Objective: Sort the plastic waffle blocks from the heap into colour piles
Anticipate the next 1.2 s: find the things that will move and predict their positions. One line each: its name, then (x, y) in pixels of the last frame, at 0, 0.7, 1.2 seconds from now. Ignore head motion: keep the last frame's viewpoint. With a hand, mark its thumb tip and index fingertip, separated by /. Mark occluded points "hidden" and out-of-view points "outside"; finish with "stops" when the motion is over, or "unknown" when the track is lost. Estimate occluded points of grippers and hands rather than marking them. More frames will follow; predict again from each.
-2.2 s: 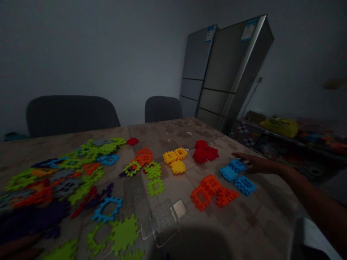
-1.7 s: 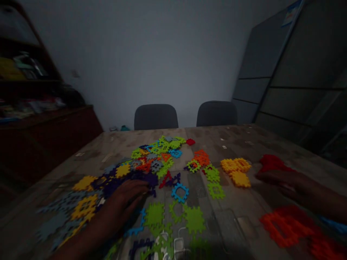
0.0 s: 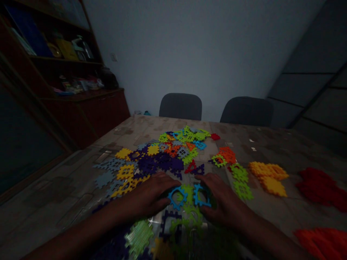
blue square frame waffle block: (202, 196) (181, 196) (178, 205)
blue square frame waffle block: (177, 197) (179, 198) (177, 206)
left hand: (171, 200)/(182, 188) (164, 186)/(173, 179) (140, 192)/(153, 181)
right hand: (205, 208)/(194, 179) (179, 211)/(176, 181) (190, 217)/(169, 192)

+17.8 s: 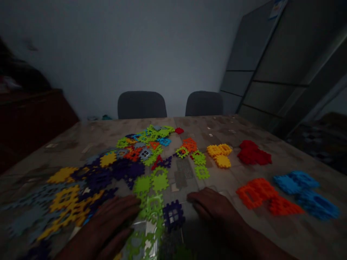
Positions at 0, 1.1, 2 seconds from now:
dark purple frame waffle block: hidden (193, 211) (197, 202)
right hand: (196, 208)/(186, 204) (198, 224)/(189, 207) (206, 211)/(189, 191)

